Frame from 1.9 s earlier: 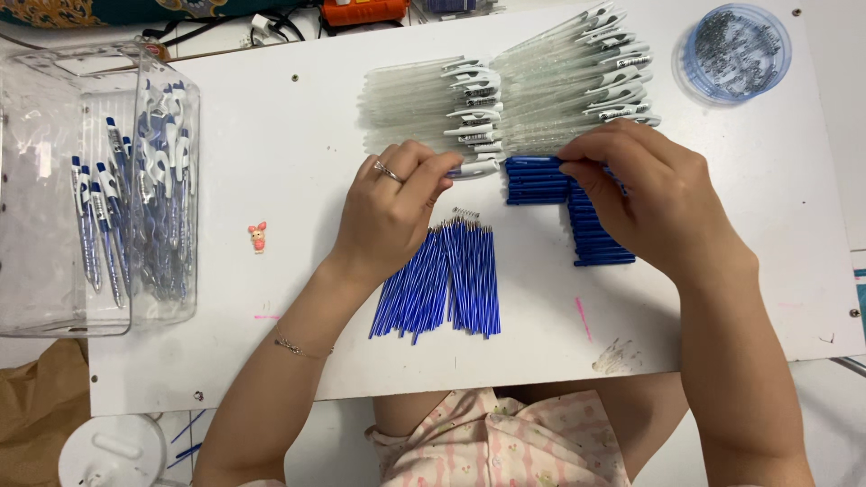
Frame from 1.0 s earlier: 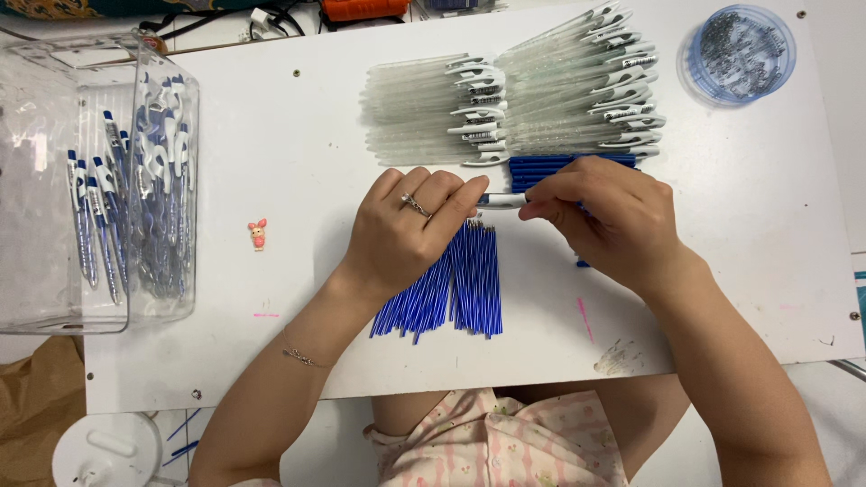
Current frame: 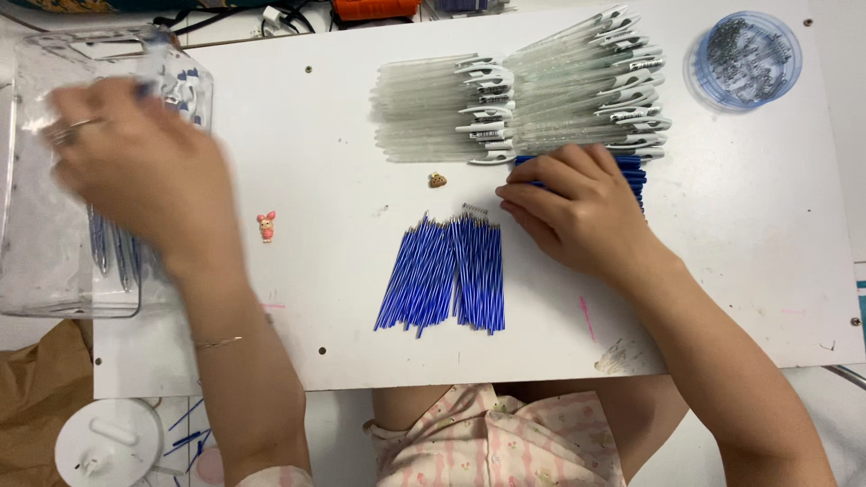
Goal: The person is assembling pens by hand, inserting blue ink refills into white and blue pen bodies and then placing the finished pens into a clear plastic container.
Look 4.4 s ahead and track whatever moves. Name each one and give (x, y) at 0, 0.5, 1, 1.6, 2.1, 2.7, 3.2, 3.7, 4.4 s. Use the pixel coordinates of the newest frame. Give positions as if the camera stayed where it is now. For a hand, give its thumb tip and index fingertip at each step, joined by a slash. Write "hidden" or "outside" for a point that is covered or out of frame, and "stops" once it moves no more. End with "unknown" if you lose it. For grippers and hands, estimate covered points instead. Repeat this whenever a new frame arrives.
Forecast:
blue ink refill: hidden hidden hidden hidden hidden (473, 210) (479, 218) (539, 188) (570, 191)
small metal spring: (475, 208) (475, 208) (482, 208) (484, 200) (502, 187) (508, 197) (476, 216) hidden hidden
left hand: (144, 112)/(128, 95) (299, 131)/(297, 139) (469, 249)/(443, 253) (450, 246)/(443, 252) (451, 239)/(450, 239) (464, 215)/(475, 220) (464, 226)/(478, 199) (436, 163)/(447, 156) (448, 181)/(438, 168)
right hand: (502, 198)/(504, 193) (483, 208)/(485, 203) (496, 205)/(498, 204) (499, 198)/(502, 196) (519, 183)/(513, 186) (531, 176)/(526, 192) (495, 214)/(488, 219) (556, 164)/(552, 163) (561, 156)/(561, 159)

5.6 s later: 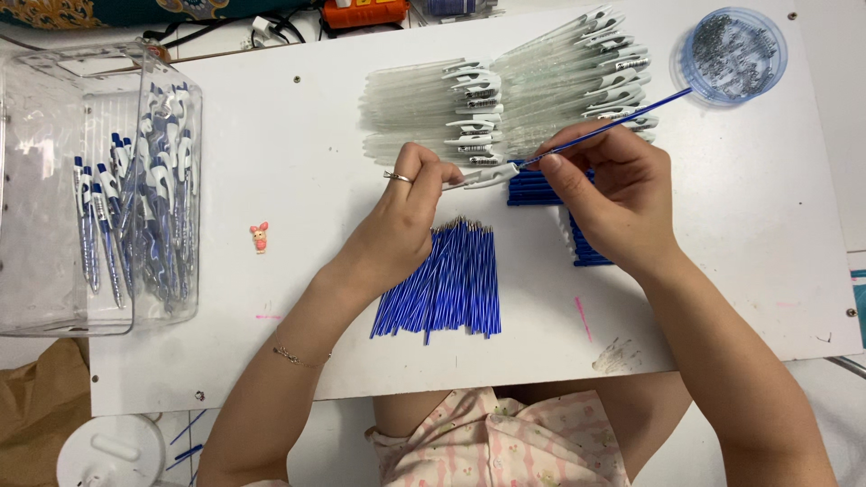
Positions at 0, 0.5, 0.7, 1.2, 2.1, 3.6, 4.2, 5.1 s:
clear pen barrel with white clip: (460, 183) (456, 183) (456, 183) (444, 172) (454, 175) (171, 90) hidden hidden
blue ink refill: (606, 127) (521, 143) (476, 168) hidden hidden hidden hidden hidden
dark blue pen plunger: hidden (531, 204) (529, 209) (532, 214) (540, 171) hidden hidden hidden
left hand: (419, 189)/(462, 179) (433, 202)/(464, 188) (431, 204)/(464, 186) (443, 178)/(455, 171) (431, 159)/(450, 159) (179, 100)/(172, 81) (105, 160)/(89, 160) (143, 139)/(150, 125)
right hand: (539, 160)/(539, 145) (535, 205)/(534, 202) (532, 203)/(536, 211) (543, 217)/(541, 214) (589, 155)/(560, 171) (709, 55)/(703, 26) (703, 62)/(728, 36) (718, 69)/(718, 69)

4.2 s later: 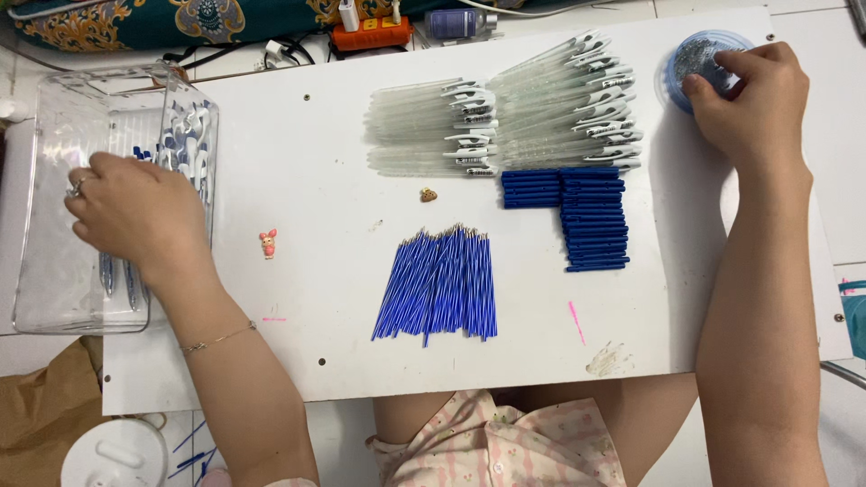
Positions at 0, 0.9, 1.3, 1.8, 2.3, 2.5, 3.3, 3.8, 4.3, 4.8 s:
blue ink refill: hidden hidden hidden hidden hidden hidden hidden (433, 239) (452, 232) (452, 227)
small bunch of metal springs: hidden hidden (716, 84) (716, 79) (647, 114) (616, 130) (463, 207) stops
left hand: (129, 171)/(115, 170) (165, 151)/(172, 138) (157, 155)/(160, 122) (178, 170)/(177, 123) (269, 151)/(273, 100) (286, 164)/(301, 127) (438, 262)/(426, 256) (428, 247)/(421, 258) (446, 246)/(441, 255) (450, 246)/(445, 253)
right hand: (690, 80)/(713, 56) (705, 87)/(704, 86) (704, 86)/(710, 75) (718, 79)/(716, 72) unknown

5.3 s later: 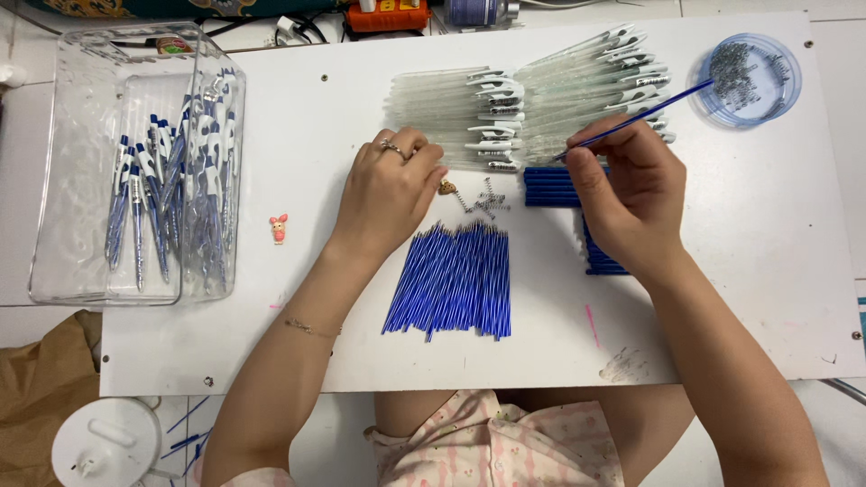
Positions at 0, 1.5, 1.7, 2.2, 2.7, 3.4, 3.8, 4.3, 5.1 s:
clear pen barrel with white clip: (452, 162) (476, 160) (479, 158) (478, 162) (479, 166) (487, 178) (464, 166) hidden hidden
dark blue pen plunger: hidden (548, 204) (549, 204) (582, 139) (562, 164) (561, 182) hidden hidden hidden
left hand: (435, 164)/(436, 159) (456, 176)/(464, 173) (457, 178)/(466, 171) (441, 173)/(460, 165) (413, 179)/(459, 158) (435, 168)/(469, 164) (419, 156)/(450, 149) (150, 187)/(111, 156) (432, 186)/(448, 202)
right hand: (570, 154)/(570, 149) (552, 203)/(553, 202) (554, 206)/(555, 205) (618, 129)/(599, 135) (587, 158)/(577, 157) (558, 187)/(577, 176) (551, 190)/(565, 162) (546, 188)/(548, 187) (537, 222)/(532, 220)

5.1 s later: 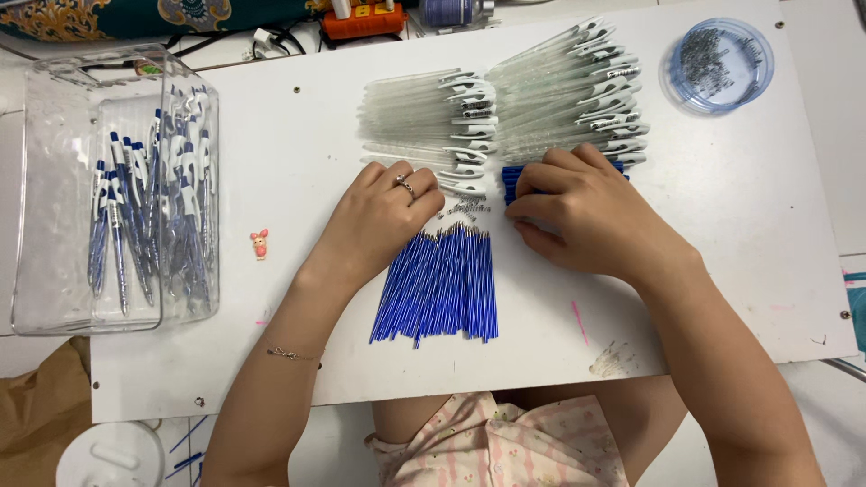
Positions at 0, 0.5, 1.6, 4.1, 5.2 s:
clear pen barrel with white clip: hidden hidden (420, 181) (420, 181) (449, 190)
blue ink refill: hidden (487, 281) (546, 184) (577, 161) (576, 149)
left hand: (409, 191)/(427, 207) (418, 188)/(426, 205) (456, 200)/(475, 204) (510, 432)/(485, 455) (441, 192)/(443, 181)
right hand: (516, 221)/(511, 220) (488, 276)/(466, 284) (514, 197)/(514, 188) (542, 189)/(545, 177) (540, 180)/(545, 165)

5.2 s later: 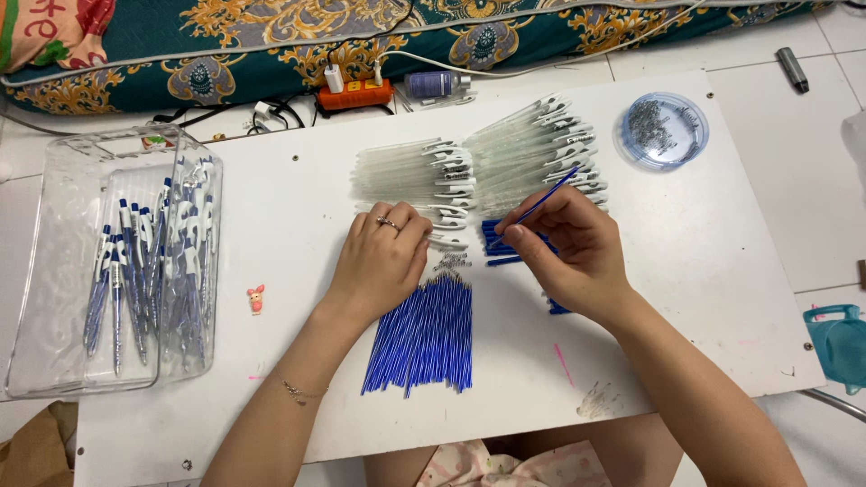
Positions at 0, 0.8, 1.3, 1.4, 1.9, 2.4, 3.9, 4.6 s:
clear pen barrel with white clip: (430, 242) (438, 234) (430, 225) (430, 224) (429, 233) (430, 229) hidden hidden
blue ink refill: (539, 204) (539, 210) (459, 211) (444, 212) hidden hidden hidden hidden
dark blue pen plunger: (509, 260) (509, 260) (509, 265) (510, 268) (514, 206) (498, 223) hidden hidden
left hand: (423, 243)/(426, 234) (437, 238)/(445, 236) (422, 235)/(437, 235) (424, 234)/(439, 234) (440, 235)/(447, 224) (420, 225)/(434, 225) (216, 192)/(205, 195) (395, 301)/(382, 328)
right hand: (510, 231)/(513, 219) (500, 226)/(506, 213) (518, 266)/(511, 260) (516, 273)/(514, 266) (532, 207)/(509, 197) (518, 216)/(513, 217) (470, 262)/(469, 257) (465, 262)/(463, 259)

